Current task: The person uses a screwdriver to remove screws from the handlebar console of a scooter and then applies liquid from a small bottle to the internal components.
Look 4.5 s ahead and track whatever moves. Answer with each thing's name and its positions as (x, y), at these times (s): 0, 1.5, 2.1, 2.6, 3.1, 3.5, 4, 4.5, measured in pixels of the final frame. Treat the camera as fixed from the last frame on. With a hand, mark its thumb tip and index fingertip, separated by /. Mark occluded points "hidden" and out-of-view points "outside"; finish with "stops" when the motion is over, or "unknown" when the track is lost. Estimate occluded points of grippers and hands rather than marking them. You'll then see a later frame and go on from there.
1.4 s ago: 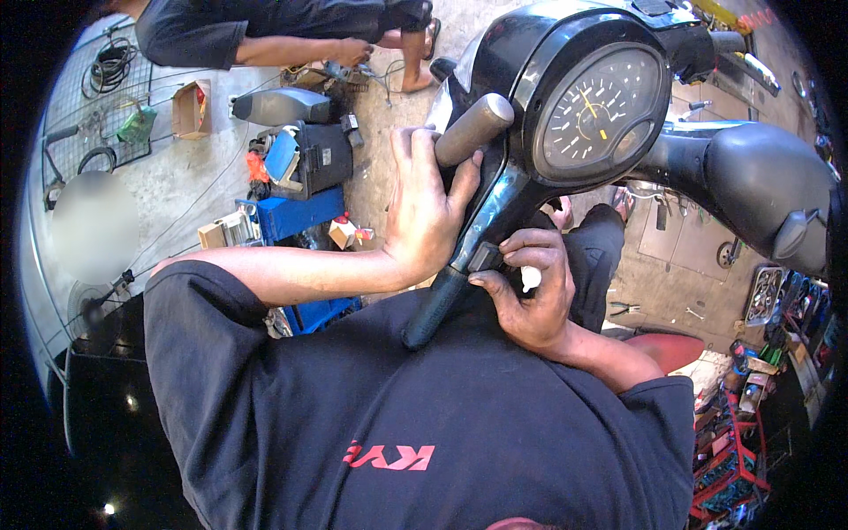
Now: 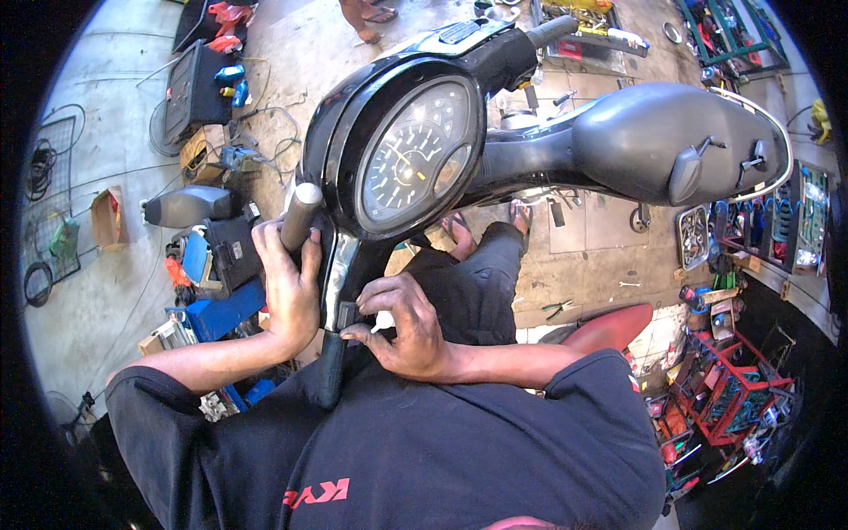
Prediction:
screwdriver with thick grey-brown handle: (299, 219) (325, 206) (328, 210) (314, 211) (270, 246) (293, 253) (277, 258) (234, 221)
small white nozzle bottle: hidden (398, 280) (399, 284) (392, 286) (386, 282) (386, 282) (361, 270) (508, 239)
left hand: (311, 235)/(288, 223) (337, 226)/(301, 213) (343, 231)/(300, 210) (326, 226)/(299, 226) (282, 248)/(290, 242) (316, 262)/(312, 248) (287, 262)/(293, 255) (251, 230)/(239, 210)
right hand: (348, 333)/(368, 305) (366, 320)/(375, 281) (385, 304)/(341, 285) (394, 306)/(344, 289) (397, 303)/(349, 287) (395, 300)/(347, 286) (362, 306)/(326, 274) (484, 255)/(486, 211)

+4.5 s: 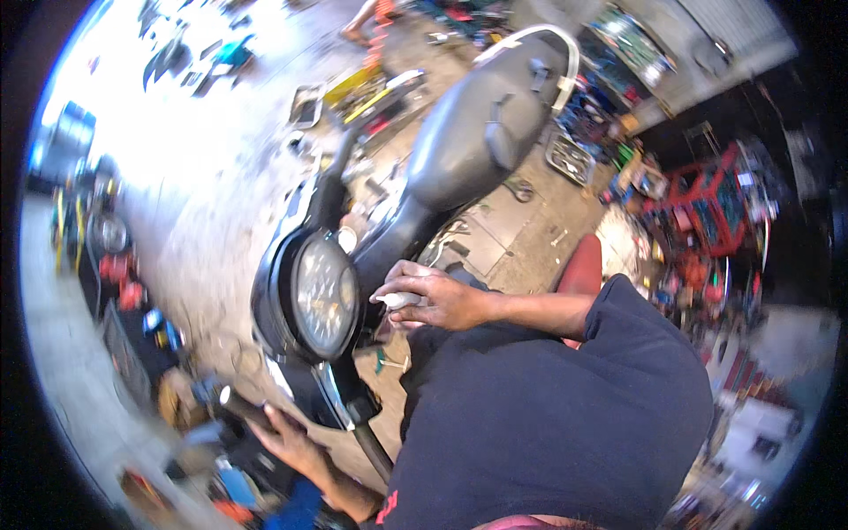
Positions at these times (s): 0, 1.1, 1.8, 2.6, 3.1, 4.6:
screwdriver with thick grey-brown handle: (250, 412) (254, 390) (190, 343) (475, 246) (635, 170) (737, 176)
small white nozzle bottle: (400, 301) (474, 150) (356, 215) (548, 223) (682, 194) (744, 213)
left hand: (265, 408)/(248, 405) (283, 382)/(272, 386) (199, 330)/(192, 340) (494, 248)/(485, 248) (641, 180)/(627, 181) (733, 177)/(737, 174)
right hand: (396, 320)/(376, 297) (476, 160)/(465, 143) (364, 225)/(350, 205) (552, 240)/(540, 211) (681, 196)/(681, 194) (742, 213)/(747, 218)

